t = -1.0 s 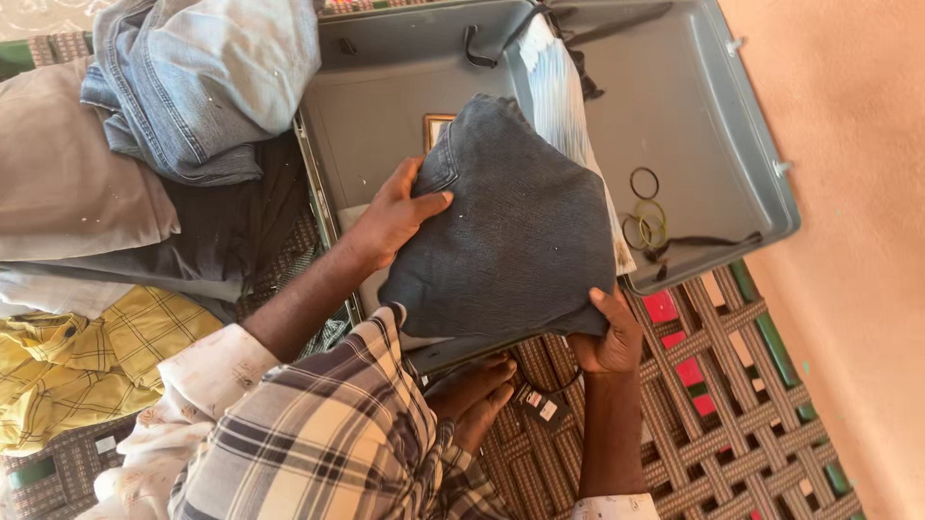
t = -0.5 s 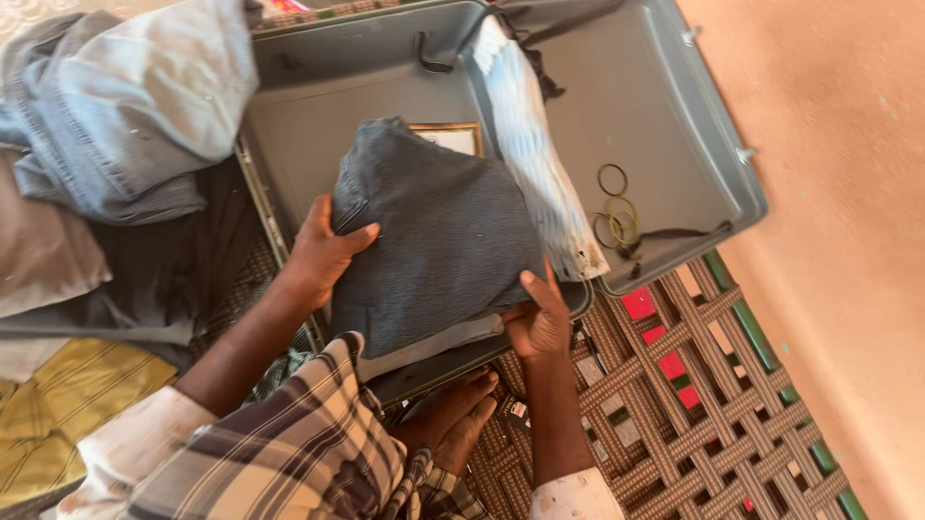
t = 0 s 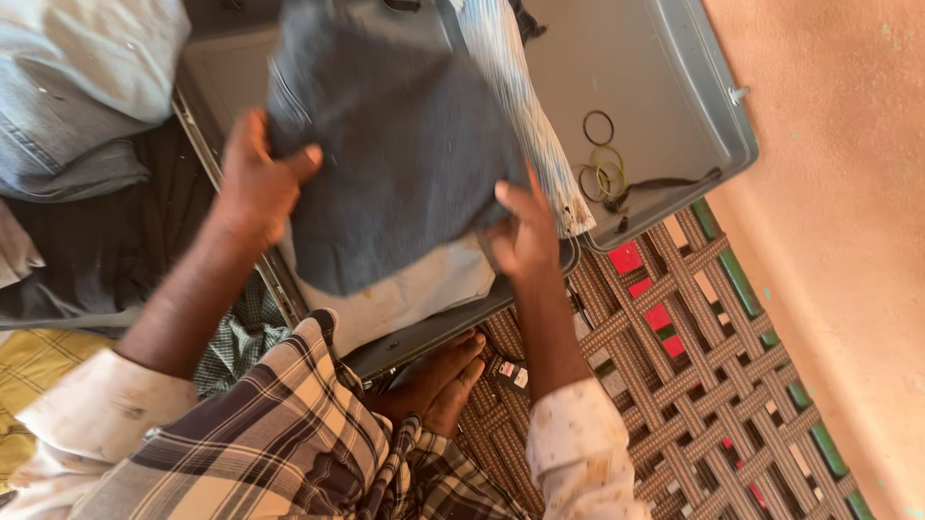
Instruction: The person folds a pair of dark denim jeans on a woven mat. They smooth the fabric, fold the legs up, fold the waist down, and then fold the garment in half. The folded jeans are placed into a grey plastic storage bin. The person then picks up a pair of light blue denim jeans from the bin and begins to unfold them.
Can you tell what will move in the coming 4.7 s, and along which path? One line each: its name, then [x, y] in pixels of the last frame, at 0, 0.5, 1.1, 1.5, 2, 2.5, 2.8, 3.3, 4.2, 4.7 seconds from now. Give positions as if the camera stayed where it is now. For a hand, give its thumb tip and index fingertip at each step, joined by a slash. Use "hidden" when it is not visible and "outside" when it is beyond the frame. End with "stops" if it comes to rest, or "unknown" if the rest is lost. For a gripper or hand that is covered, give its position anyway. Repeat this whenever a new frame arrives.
folded dark denim jeans: [393, 144] [390, 136] [386, 80] [329, 57] [320, 50] [339, 76] [352, 79] [375, 227] stops
light blue denim jeans: [79, 87] [79, 87] [79, 87] [79, 87] [79, 87] [79, 87] [79, 87] [79, 87] [579, 138] outside
left hand: [315, 149]/[290, 115] [318, 148]/[286, 109] [304, 103]/[245, 48] [361, 209]/[331, 111] [362, 201]/[328, 103] [364, 204]/[357, 134] [355, 195]/[351, 149] outside [626, 290]/[628, 265] outside
right hand: [503, 190]/[498, 149] [491, 165]/[501, 137] [486, 110]/[495, 86] [412, 110]/[427, 98] [393, 113]/[431, 98] [383, 170]/[399, 126] [370, 184]/[359, 142] [372, 166]/[360, 134] [544, 182]/[515, 112] outside/[819, 464]

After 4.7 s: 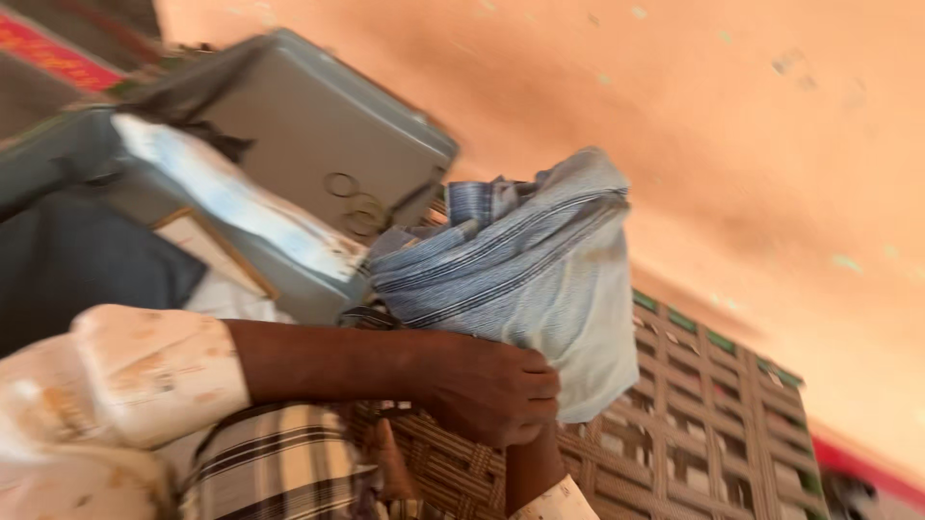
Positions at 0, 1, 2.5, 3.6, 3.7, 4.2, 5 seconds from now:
light blue denim jeans: [520, 282] [678, 317] [595, 316] [623, 294] [622, 297] [610, 295] [608, 309]
left hand: [512, 429]/[519, 409] [497, 374]/[521, 337] [585, 354]/[591, 333] [512, 245]/[502, 209] [511, 251]/[504, 224] [495, 248]/[498, 225] [563, 261]/[565, 224]
right hand: [503, 228]/[488, 183] [656, 338]/[685, 305] [681, 400]/[684, 367] [759, 378]/[758, 388] [746, 376]/[785, 413] [662, 332]/[662, 326] [679, 345]/[689, 342]

